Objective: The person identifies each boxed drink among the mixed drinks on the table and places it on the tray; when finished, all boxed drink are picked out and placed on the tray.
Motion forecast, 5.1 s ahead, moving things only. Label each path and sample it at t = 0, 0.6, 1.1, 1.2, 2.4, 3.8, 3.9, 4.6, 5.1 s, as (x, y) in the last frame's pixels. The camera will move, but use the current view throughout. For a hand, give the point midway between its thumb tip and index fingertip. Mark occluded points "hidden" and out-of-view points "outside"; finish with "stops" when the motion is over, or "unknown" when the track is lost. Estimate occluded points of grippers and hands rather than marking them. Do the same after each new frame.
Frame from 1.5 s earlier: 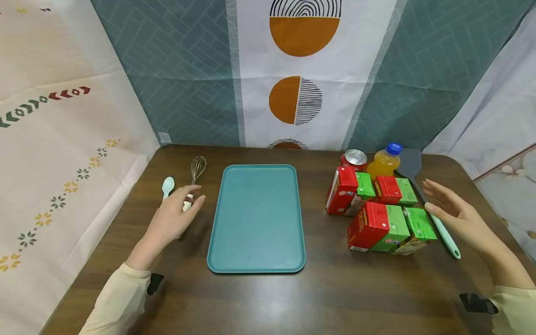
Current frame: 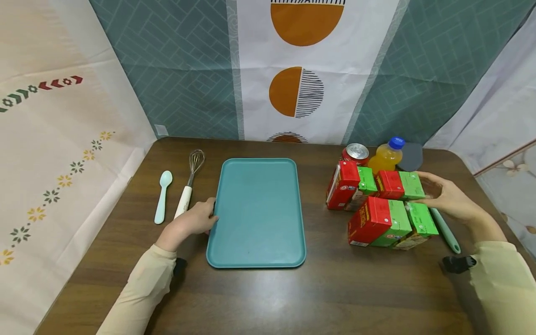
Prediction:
light green drink carton: (410, 185) (460, 166) (411, 158) (386, 162) (237, 168) (232, 165) stops
right hand: (411, 188) (471, 165) (420, 162) (392, 165) (236, 159) (265, 174) (278, 185) (390, 219) (413, 219)

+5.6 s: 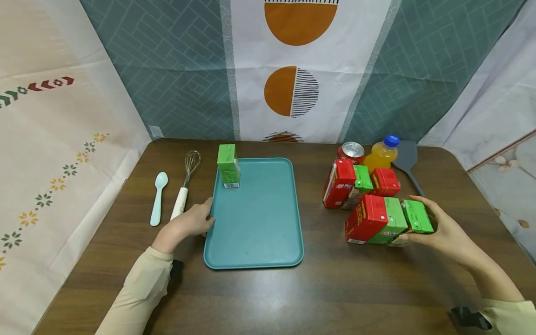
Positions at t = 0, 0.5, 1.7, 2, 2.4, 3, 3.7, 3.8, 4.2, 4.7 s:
bright green picture-printed drink carton: (415, 221) (430, 219) (340, 174) (299, 162) (261, 169) (250, 165) stops
right hand: (406, 216) (430, 211) (339, 167) (296, 154) (254, 160) (243, 156) (249, 158) (256, 165) (312, 203) (393, 215)

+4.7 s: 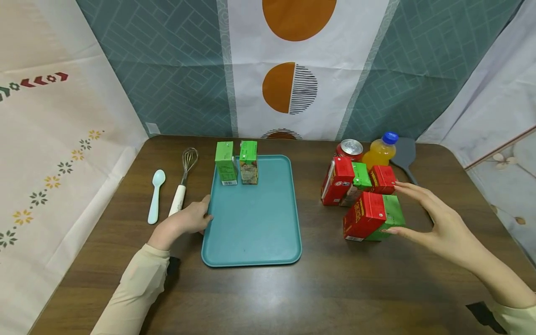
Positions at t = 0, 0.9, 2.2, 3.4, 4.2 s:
light green drink carton: (391, 216) (391, 218) (414, 223) (322, 175) (277, 162)
right hand: (392, 213) (383, 214) (415, 219) (323, 169) (271, 156)

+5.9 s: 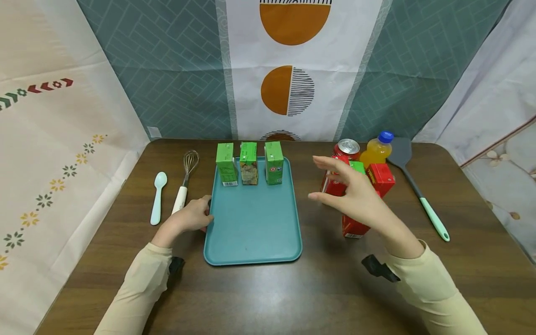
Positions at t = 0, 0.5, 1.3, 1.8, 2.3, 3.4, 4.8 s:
red drink carton with yellow lettering: (381, 179) (381, 179) (380, 178) (380, 177) (404, 175) (321, 172) (228, 193)
right hand: (312, 177) (382, 177) (377, 180) (379, 180) (411, 168) (329, 159) (223, 187)

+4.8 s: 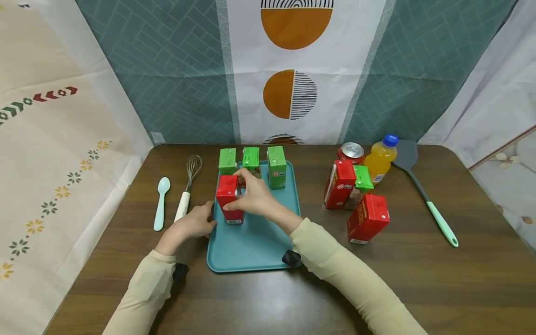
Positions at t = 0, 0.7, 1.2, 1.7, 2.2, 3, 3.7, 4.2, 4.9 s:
red drink carton with yellow lettering: (368, 219) (368, 219) (368, 219) (368, 219) (368, 219) (365, 219) (350, 215) (306, 201) (261, 195)
right hand: (225, 192) (222, 186) (244, 195) (322, 197) (361, 205) (363, 211) (347, 212) (301, 198) (252, 189)

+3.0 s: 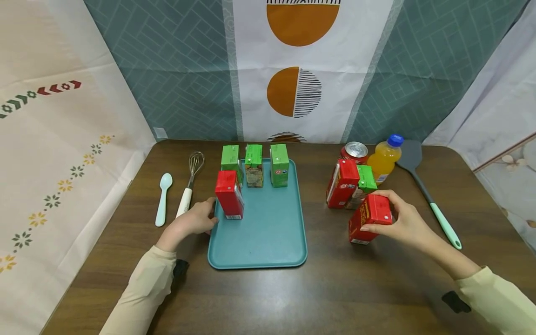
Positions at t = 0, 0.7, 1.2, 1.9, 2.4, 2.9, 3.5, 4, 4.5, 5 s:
red drink carton with yellow lettering: (370, 219) (354, 214) (309, 200) (264, 193) (256, 193) stops
right hand: (366, 211) (350, 212) (304, 197) (254, 187) (246, 186) (262, 182) (313, 193) (363, 190) (366, 183) (363, 179)

